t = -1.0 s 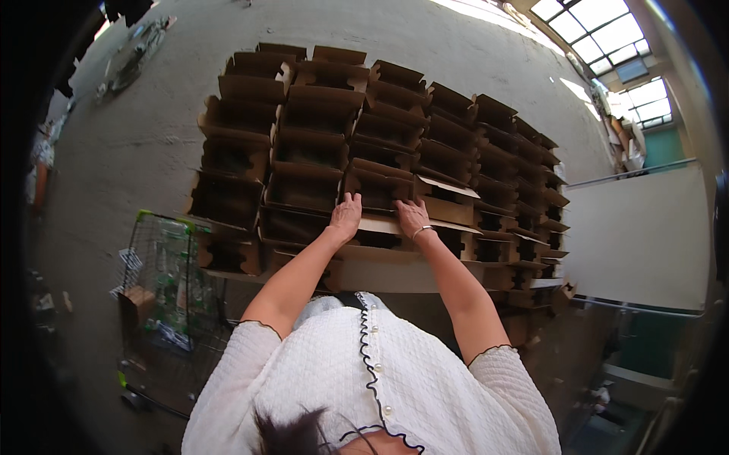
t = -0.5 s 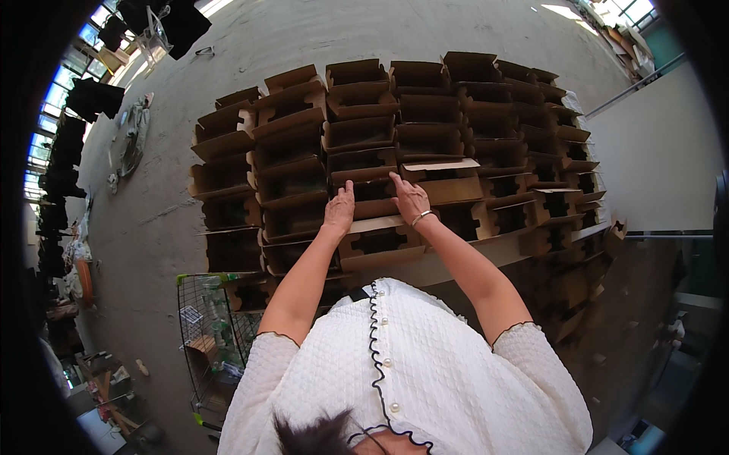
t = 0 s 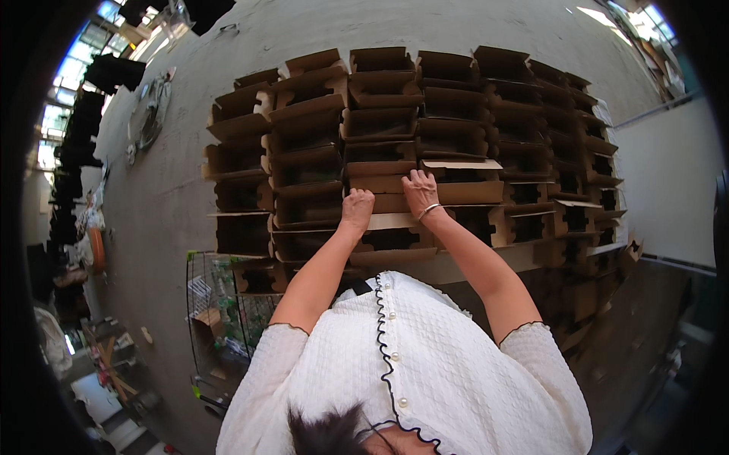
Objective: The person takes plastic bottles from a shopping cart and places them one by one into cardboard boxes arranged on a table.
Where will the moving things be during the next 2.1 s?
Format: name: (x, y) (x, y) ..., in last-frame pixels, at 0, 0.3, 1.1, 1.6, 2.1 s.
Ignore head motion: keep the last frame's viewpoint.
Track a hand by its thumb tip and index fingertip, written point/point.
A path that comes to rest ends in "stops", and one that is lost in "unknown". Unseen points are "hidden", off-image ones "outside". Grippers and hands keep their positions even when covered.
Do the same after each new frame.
left hand: (364, 199)/(364, 199) (360, 210)/(363, 201) (303, 230)/(294, 214) (303, 233)/(300, 226) (303, 226)/(303, 222)
right hand: (410, 185)/(409, 182) (409, 189)/(402, 181) (359, 194)/(357, 182) (355, 204)/(347, 192) (353, 202)/(333, 180)

